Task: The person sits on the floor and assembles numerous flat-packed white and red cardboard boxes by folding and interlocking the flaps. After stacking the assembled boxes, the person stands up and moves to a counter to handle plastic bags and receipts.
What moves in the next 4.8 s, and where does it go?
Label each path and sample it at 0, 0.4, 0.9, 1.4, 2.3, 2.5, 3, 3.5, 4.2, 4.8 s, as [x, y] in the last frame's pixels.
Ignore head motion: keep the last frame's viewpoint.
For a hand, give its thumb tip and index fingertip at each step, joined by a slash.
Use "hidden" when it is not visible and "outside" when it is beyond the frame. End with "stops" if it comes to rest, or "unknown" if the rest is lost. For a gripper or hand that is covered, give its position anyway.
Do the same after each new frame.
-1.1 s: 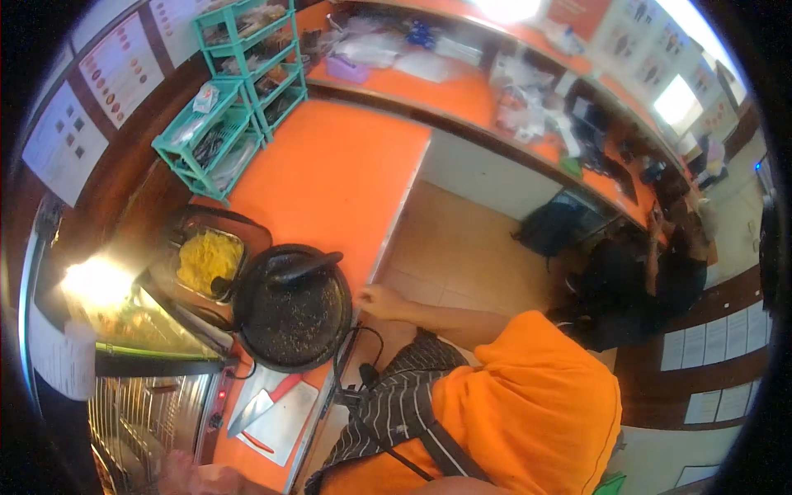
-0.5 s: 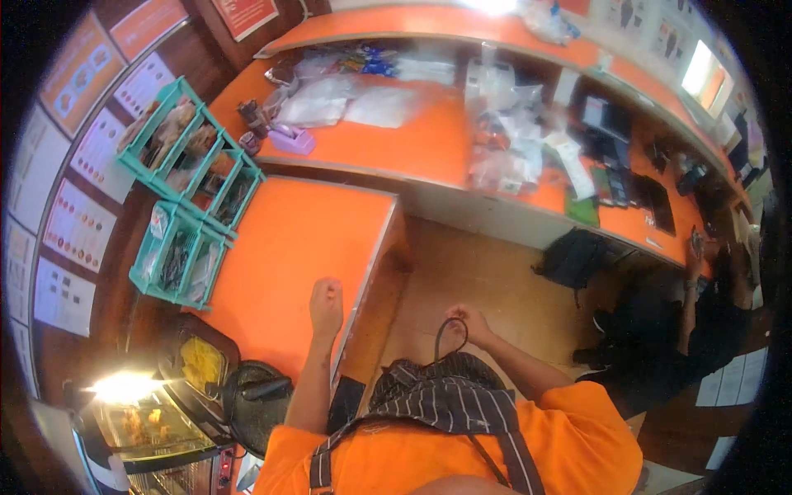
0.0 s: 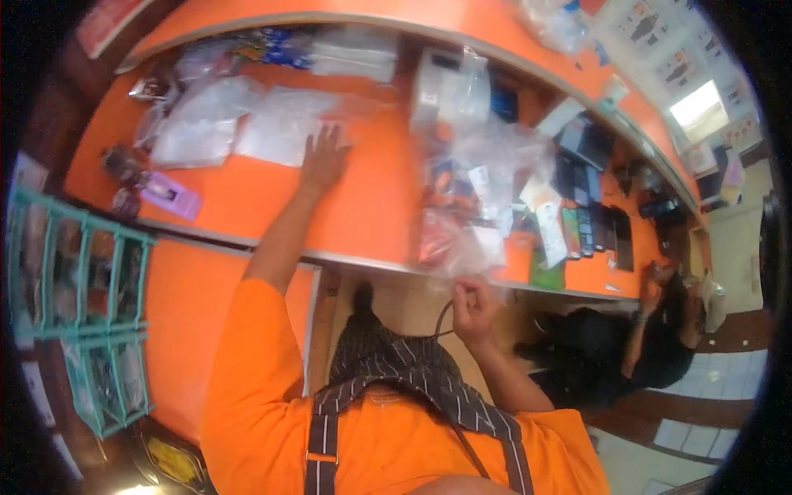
clear bag with blue packets and long receipt: [460, 177] [460, 177] [442, 159] [342, 95] stops
clear bag with red packets and receipt: [453, 244] [453, 244] [453, 244] [453, 244] [460, 250] [435, 239] [279, 199] [289, 182] stops
clear bag with dark contents and white receipt: [500, 192] [500, 192] [500, 192] [500, 192] [500, 192] [500, 192] [495, 181] [424, 193] [350, 195] [344, 199]
clear bag with yellow-stained paper and receipt: [540, 202] [540, 202] [540, 202] [540, 202] [540, 202] [540, 202] [540, 202] [540, 202] [528, 203] [444, 192]
left hand: [344, 160]/[347, 144] [323, 135]/[328, 115] [398, 182]/[386, 151] [330, 133]/[316, 116] [457, 268]/[470, 240] [415, 255]/[420, 242] [262, 200]/[256, 191] [316, 207]/[306, 197] [355, 220]/[321, 196] [353, 221]/[316, 200]
right hand: [456, 286]/[457, 281] [483, 209]/[495, 202] [431, 146]/[435, 134] [322, 99]/[327, 90] [489, 268]/[495, 264] [456, 258]/[465, 246] [497, 204]/[518, 181] [432, 194]/[431, 186] [543, 195]/[554, 183] [459, 167]/[455, 153]

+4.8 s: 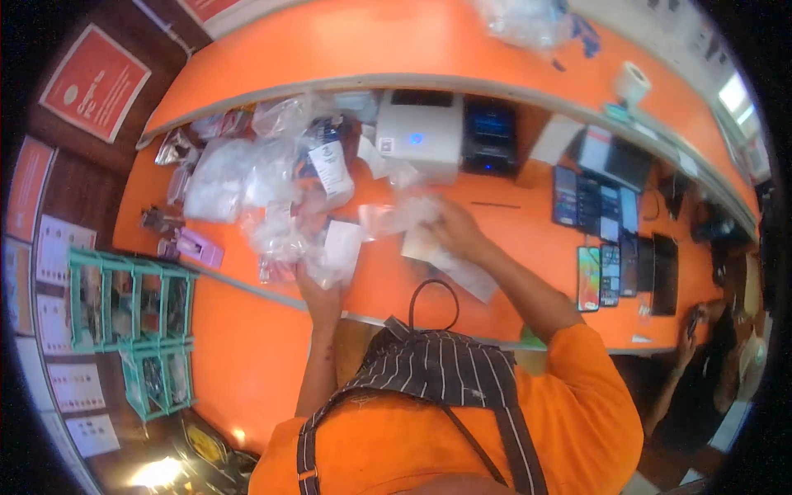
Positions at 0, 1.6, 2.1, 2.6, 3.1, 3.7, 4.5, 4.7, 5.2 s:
clear bag with blue packets and long receipt: [319, 151] [319, 151] [319, 151] [319, 151] [319, 151] [325, 157] [324, 168] [325, 160] [318, 165]
clear bag with dark contents and white receipt: [332, 254] [322, 264] [332, 255] [325, 260] [327, 254] [317, 265] stops
clear bag with yellow-stained paper and receipt: [427, 241] [383, 240] [400, 232] [405, 234] [377, 240] stops
left hand: [334, 278]/[299, 261] [329, 291]/[312, 287] [321, 292]/[303, 285] [375, 258]/[370, 245] [318, 271]/[314, 260] [341, 192]/[328, 189] [323, 187]/[331, 188] [324, 188]/[331, 189] [318, 197]/[324, 198]
right hand: [424, 223]/[420, 207] [596, 177]/[599, 171] [438, 250]/[441, 238] [447, 270]/[448, 263] [361, 219]/[354, 202] [352, 204]/[356, 195] [349, 222]/[359, 201] [331, 165]/[346, 134] [301, 141]/[301, 129]

